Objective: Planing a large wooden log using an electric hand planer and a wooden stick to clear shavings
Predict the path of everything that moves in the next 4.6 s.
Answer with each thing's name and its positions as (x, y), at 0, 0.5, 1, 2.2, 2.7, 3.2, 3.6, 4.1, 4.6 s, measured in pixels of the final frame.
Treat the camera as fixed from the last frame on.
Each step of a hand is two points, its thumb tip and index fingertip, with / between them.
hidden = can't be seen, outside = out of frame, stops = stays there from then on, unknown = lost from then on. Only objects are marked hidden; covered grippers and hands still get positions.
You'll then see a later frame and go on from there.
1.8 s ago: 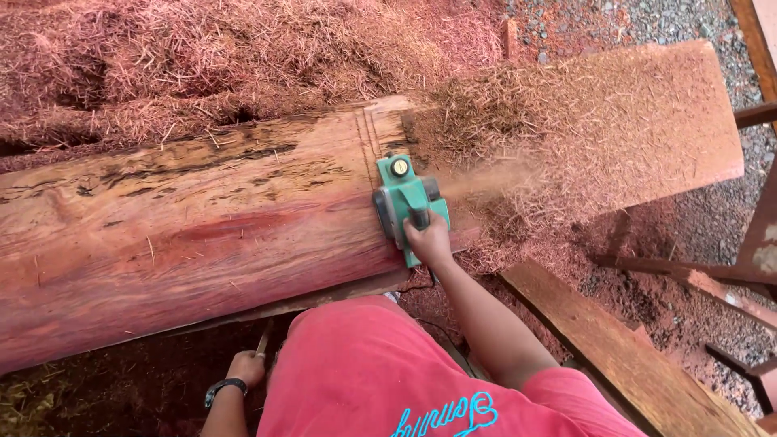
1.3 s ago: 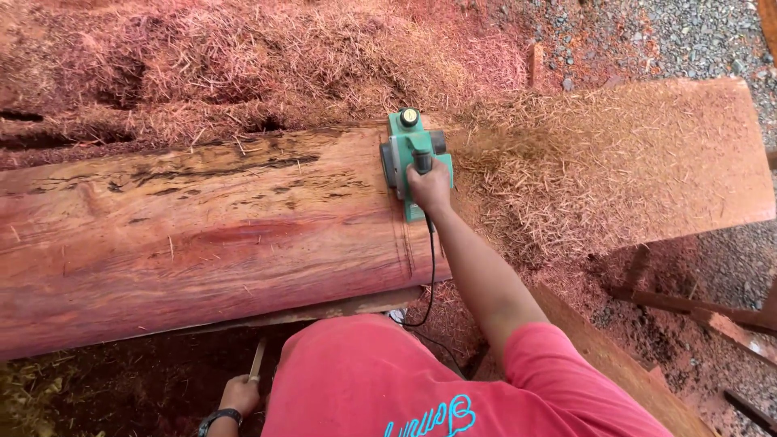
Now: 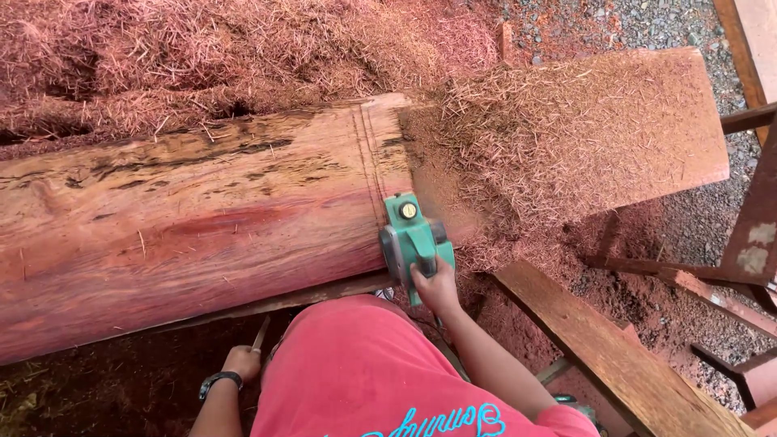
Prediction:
green electric hand planer: (414, 245) (399, 177) (386, 115) (409, 236) (395, 173) (385, 114) (394, 156) (416, 273) (400, 208)
flat wooden stick: (260, 335) (258, 342) (248, 359) (261, 339) (257, 355) (245, 371) (250, 355) (263, 329) (260, 341)
left hand: (261, 344)/(264, 358) (261, 351)/(267, 365) (251, 367)/(257, 385) (263, 347)/(263, 361) (258, 364)/(265, 378) (246, 381)/(252, 391) (252, 364)/(255, 382) (268, 335)/(268, 343) (268, 347)/(266, 352)
right hand: (412, 264)/(419, 274) (398, 186)/(402, 195) (384, 117)/(389, 125) (406, 253)/(414, 263) (390, 183)/(391, 183) (380, 119)/(386, 125) (389, 167)/(390, 167) (413, 300)/(417, 302) (395, 225)/(401, 227)

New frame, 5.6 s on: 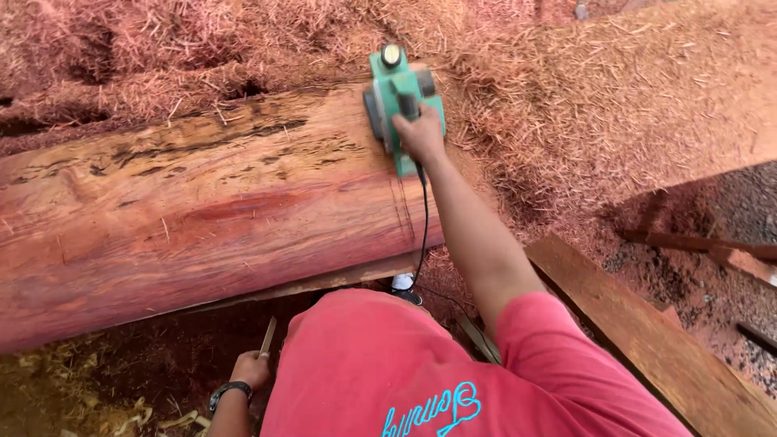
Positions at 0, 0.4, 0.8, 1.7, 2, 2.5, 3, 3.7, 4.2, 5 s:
green electric hand planer: (402, 107) (434, 248) (431, 235) (403, 110) (396, 77) (414, 169) (432, 256) (411, 156) (394, 91) (420, 215)
flat wooden stick: (267, 337) (284, 306) (282, 315) (273, 329) (270, 336) (276, 321) (288, 308) (276, 323) (234, 351) (124, 170)
left hand: (268, 348)/(274, 359) (288, 312)/(290, 319) (286, 324)/(284, 328) (276, 335)/(283, 346) (271, 345)/(278, 353) (282, 329)/(277, 332) (292, 313)/(291, 317) (278, 331)/(284, 342) (238, 367)/(248, 370) (151, 208)/(161, 212)
right hand: (396, 116)/(399, 118) (431, 271)/(437, 272) (427, 258)/(434, 261) (401, 122)/(399, 120) (394, 87)/(396, 89) (406, 184)/(412, 184) (429, 279)/(433, 283) (410, 171)/(411, 174) (393, 98)/(397, 106) (423, 225)/(423, 246)

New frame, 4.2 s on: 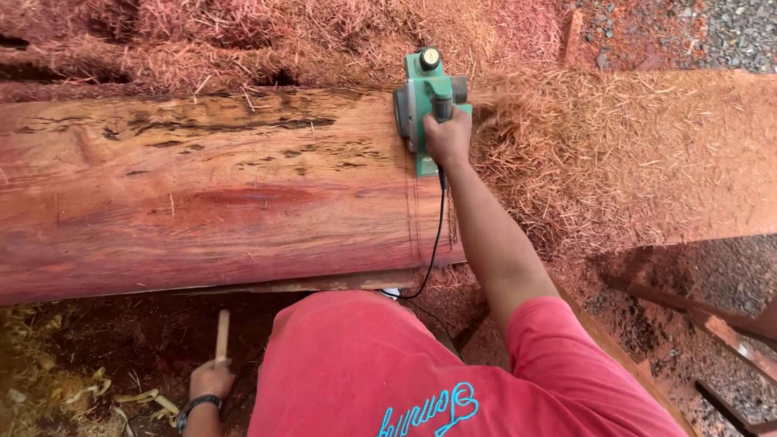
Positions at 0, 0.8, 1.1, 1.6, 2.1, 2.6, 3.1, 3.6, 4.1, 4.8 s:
green electric hand planer: (431, 109) (436, 234) (437, 269) (436, 248) (431, 223) (430, 178) (420, 103) (423, 81) (434, 248) (430, 215)
flat wooden stick: (222, 339) (150, 141) (405, 139) (499, 277) outside (330, 133) stops
left hand: (224, 356)/(233, 359) (170, 183)/(179, 189) (380, 156)/(380, 148) (495, 258)/(497, 250) (456, 10)/(452, 15) (316, 162)/(310, 171) (320, 160)/(310, 170) (318, 166)/(308, 164) (321, 164)/(310, 171) (320, 168)/(310, 174)
right hand: (429, 117)/(431, 125) (439, 245)/(434, 265) (434, 291)/(437, 301) (418, 261)/(425, 276) (423, 246)/(435, 262) (432, 192)/(437, 215) (432, 98)/(419, 135) (416, 91)/(420, 76) (427, 273)/(433, 286) (425, 241)/(431, 247)

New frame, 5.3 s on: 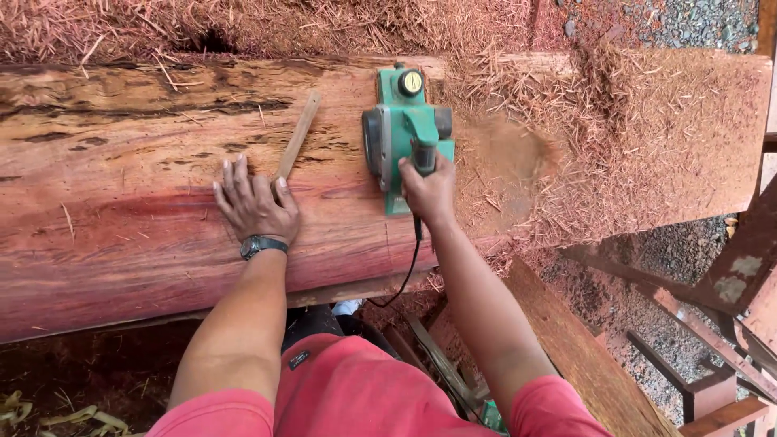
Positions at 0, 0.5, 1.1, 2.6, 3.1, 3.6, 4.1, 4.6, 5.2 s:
green electric hand planer: (408, 136) (402, 77) (416, 277) (398, 87) (405, 150) (410, 297) (406, 241) (403, 161) (399, 93)
right hand: (402, 161)/(406, 170) (398, 79)/(399, 65) (409, 322)/(417, 320) (392, 104)/(391, 96) (400, 163)/(413, 173) (405, 347)/(411, 345) (401, 284)/(406, 284) (397, 193)/(400, 199) (392, 110)/(401, 120)

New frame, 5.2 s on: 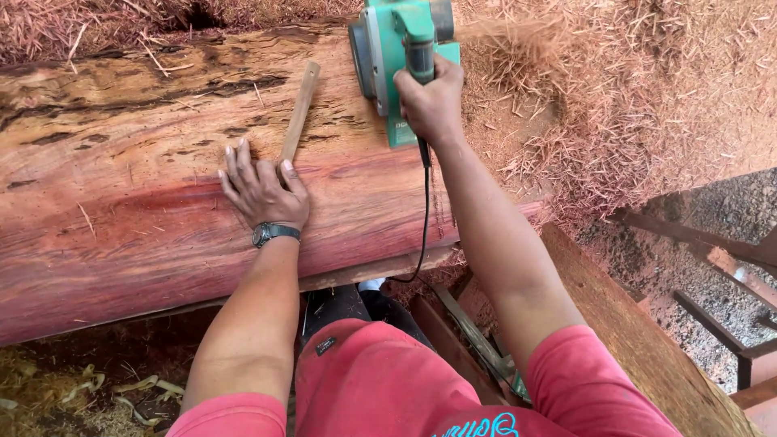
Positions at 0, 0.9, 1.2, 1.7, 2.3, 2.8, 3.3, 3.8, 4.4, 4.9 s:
green electric hand planer: (404, 53) (426, 238) (427, 256) (415, 172) (406, 128) (409, 269) (400, 202) (383, 94) (408, 133) (431, 266)
flat wooden stick: (299, 113) (298, 113) (298, 112) (299, 112) (294, 126) (286, 130) (281, 112) (282, 105) (281, 119) (282, 114)
right hand: (398, 74)/(409, 85) (423, 283)/(428, 287) (424, 304)/(430, 302) (414, 211)/(420, 218) (401, 140)/(404, 139) (405, 315)/(414, 317) (397, 245)/(404, 247) (381, 125)/(384, 134) (403, 158)/(407, 163) (428, 311)/(434, 314)

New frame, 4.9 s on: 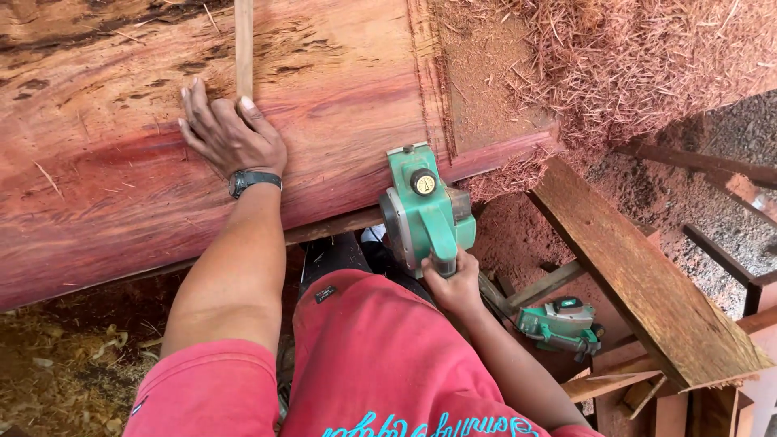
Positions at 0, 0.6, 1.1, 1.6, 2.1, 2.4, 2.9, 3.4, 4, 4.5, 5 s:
green electric hand planer: (427, 214) (400, 87) outside (373, 132) (379, 205) (356, 121) outside (469, 100) (589, 304) (560, 305) (501, 205)
flat wooden stick: (244, 49) (244, 40) (246, 38) (232, 79) (220, 72) (216, 44) (218, 36) (223, 35) outside outside outside
left hand: (238, 101)/(235, 107) (242, 102)/(239, 115) (242, 103)/(231, 107) (229, 103)/(231, 109) (220, 103)/(221, 104) (223, 103)/(211, 100) (225, 100)/(222, 109) (226, 100)/(209, 98) (474, 156)/(484, 166) outside outside
right hand: (426, 261)/(432, 263) (400, 132)/(403, 139) outside (375, 185)/(384, 191) (380, 256)/(389, 257) (360, 177)/(368, 178) outside (472, 133)/(492, 153) (592, 316)/(579, 342) (550, 320)/(538, 335) (494, 241)/(499, 249)

